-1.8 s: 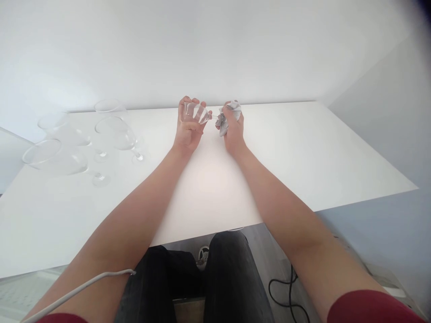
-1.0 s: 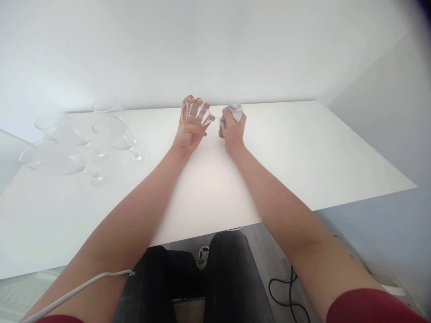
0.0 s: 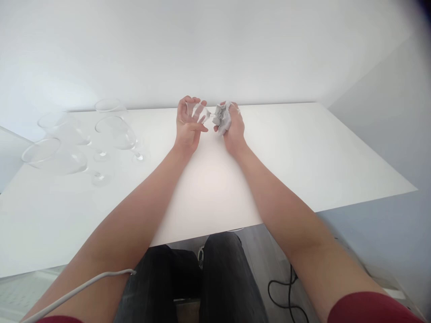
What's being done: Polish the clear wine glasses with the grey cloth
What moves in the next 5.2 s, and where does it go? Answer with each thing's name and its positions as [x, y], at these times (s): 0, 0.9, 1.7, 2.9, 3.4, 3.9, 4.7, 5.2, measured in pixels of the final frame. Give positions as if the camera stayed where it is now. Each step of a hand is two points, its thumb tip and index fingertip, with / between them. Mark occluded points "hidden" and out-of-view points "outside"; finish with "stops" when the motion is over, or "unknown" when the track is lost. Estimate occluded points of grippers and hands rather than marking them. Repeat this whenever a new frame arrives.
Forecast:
grey cloth: [224, 117] [224, 125] [222, 122] [224, 124] [222, 126] [221, 126] [228, 115] [222, 127]
left hand: [209, 118]/[193, 102] [210, 121]/[197, 103] [209, 122]/[194, 102] [208, 116]/[199, 105] [207, 119]/[197, 107] [207, 118]/[196, 106] [200, 105]/[197, 105] [206, 116]/[197, 109]
right hand: [232, 101]/[222, 107] [221, 104]/[220, 119] [217, 106]/[221, 116] [218, 110]/[221, 122] [216, 119]/[224, 123] [215, 118]/[223, 122] [223, 114]/[224, 121] [214, 121]/[221, 125]

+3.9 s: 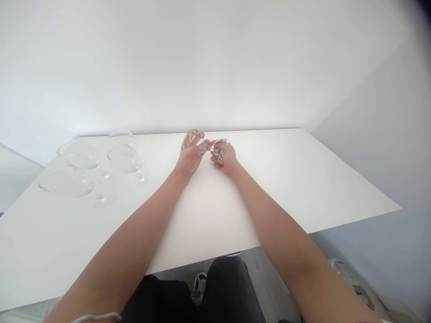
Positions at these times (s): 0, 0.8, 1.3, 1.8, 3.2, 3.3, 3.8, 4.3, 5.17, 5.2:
clear wine glass: [199, 144] [201, 144] [201, 143] [199, 143] [224, 137] [224, 138] [228, 142] [239, 148] [236, 162] [236, 162]
grey cloth: [219, 151] [224, 141] [219, 151] [220, 142] [227, 145] [227, 145] [227, 152] [236, 162] [222, 205] [223, 204]
left hand: [206, 146]/[197, 136] [200, 135]/[198, 135] [206, 144]/[198, 137] [188, 129]/[193, 135] [198, 134]/[207, 138] [198, 136]/[205, 141] [219, 157]/[204, 166] [169, 215]/[148, 229] [129, 214]/[133, 217] [128, 213]/[133, 212]
right hand: [213, 144]/[220, 147] [220, 141]/[221, 147] [213, 147]/[218, 150] [216, 144]/[219, 147] [218, 149]/[221, 148] [219, 149]/[222, 149] [222, 154]/[225, 153] [236, 166]/[237, 160] [230, 210]/[230, 191] [230, 211]/[230, 193]

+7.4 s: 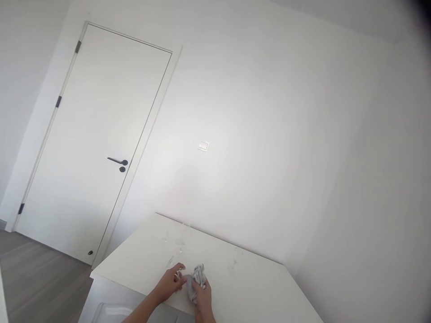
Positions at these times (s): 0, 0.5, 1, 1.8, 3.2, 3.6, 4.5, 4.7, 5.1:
clear wine glass: [179, 275] [184, 278] [183, 276] [186, 280] [185, 278] [185, 280] stops
left hand: [188, 279]/[186, 272] [187, 282]/[187, 275] [187, 280]/[186, 275] [187, 289]/[189, 275] [186, 284]/[188, 275] [182, 292]/[189, 276] [189, 289]/[190, 276] [187, 294]/[190, 278] [184, 296]/[189, 279]
right hand: [194, 280]/[197, 275] [192, 281]/[196, 281] [193, 290]/[195, 287] [192, 295]/[201, 275] [191, 295]/[192, 291] [198, 285]/[200, 288] [195, 284]/[198, 290] [195, 287]/[198, 291] [196, 291]/[199, 292]

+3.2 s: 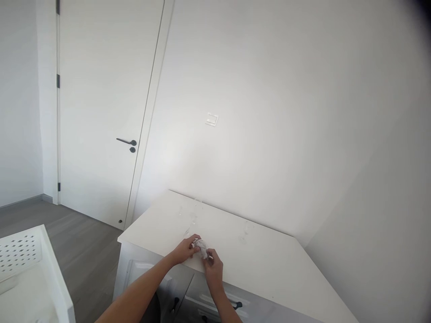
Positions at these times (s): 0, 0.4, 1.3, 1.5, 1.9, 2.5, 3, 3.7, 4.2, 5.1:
left hand: [199, 249]/[201, 242] [196, 255]/[201, 243] [202, 253]/[202, 243] [200, 257]/[202, 245] [198, 258]/[202, 245] [200, 257]/[202, 245] [202, 248]/[201, 243] [201, 246]/[200, 242] [199, 252]/[201, 243] [198, 254]/[202, 243]
right hand: [204, 258]/[204, 255] [210, 251]/[212, 253] [207, 250]/[210, 254] [207, 252]/[210, 255] [208, 255]/[211, 256] [209, 253]/[214, 254] [207, 252]/[204, 251] [208, 255]/[210, 248] [207, 252]/[207, 251] [206, 253]/[208, 252]

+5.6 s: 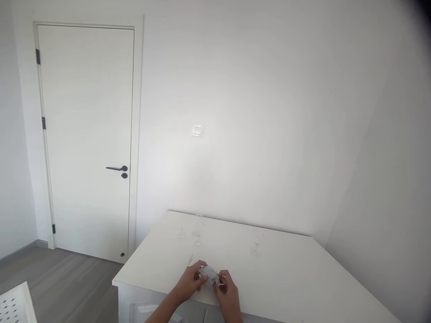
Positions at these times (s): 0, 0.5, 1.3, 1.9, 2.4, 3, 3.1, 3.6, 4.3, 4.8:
clear wine glass: [204, 272] [206, 271] [209, 266] [226, 232] [232, 230] [233, 227] [233, 227] [231, 224] [226, 225] [224, 225]
grey cloth: [210, 275] [211, 274] [216, 268] [227, 231] [234, 229] [235, 226] [235, 226] [233, 221] [241, 220] [229, 226]
left hand: [208, 277]/[208, 268] [206, 283]/[210, 268] [211, 271]/[211, 261] [229, 231]/[231, 232] [227, 225]/[228, 233] [230, 230]/[227, 230] [230, 230]/[227, 229] [229, 230]/[226, 229] [229, 232]/[227, 227] [227, 226]/[226, 225]
right hand: [214, 280]/[218, 279] [216, 277]/[219, 279] [223, 270]/[223, 266] [230, 225]/[228, 227] [235, 222]/[234, 223] [242, 220]/[236, 224] [243, 220]/[237, 224] [238, 219]/[235, 220] [243, 222]/[243, 228] [231, 222]/[233, 221]

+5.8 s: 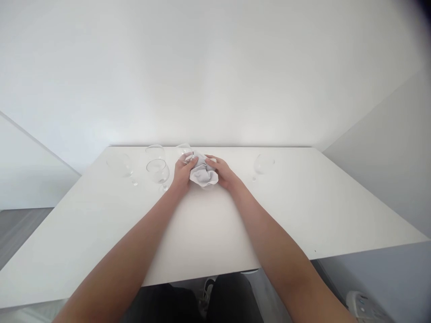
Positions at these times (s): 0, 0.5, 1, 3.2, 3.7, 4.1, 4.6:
clear wine glass: [185, 156] [194, 160] [179, 158] [210, 163] [211, 164] stops
grey cloth: [203, 171] [213, 163] [208, 167] [210, 166] [208, 168] [210, 170] [211, 165]
left hand: [200, 158]/[195, 155] [208, 164]/[200, 162] [194, 158]/[187, 159] [213, 172]/[205, 175] [209, 177]/[202, 179] [211, 175]/[206, 172] [208, 177]/[207, 182]
right hand: [206, 160]/[205, 159] [219, 153]/[220, 152] [219, 155]/[218, 156] [216, 158]/[214, 153] [214, 157]/[214, 151] [214, 163]/[215, 151] [212, 158]/[213, 153]

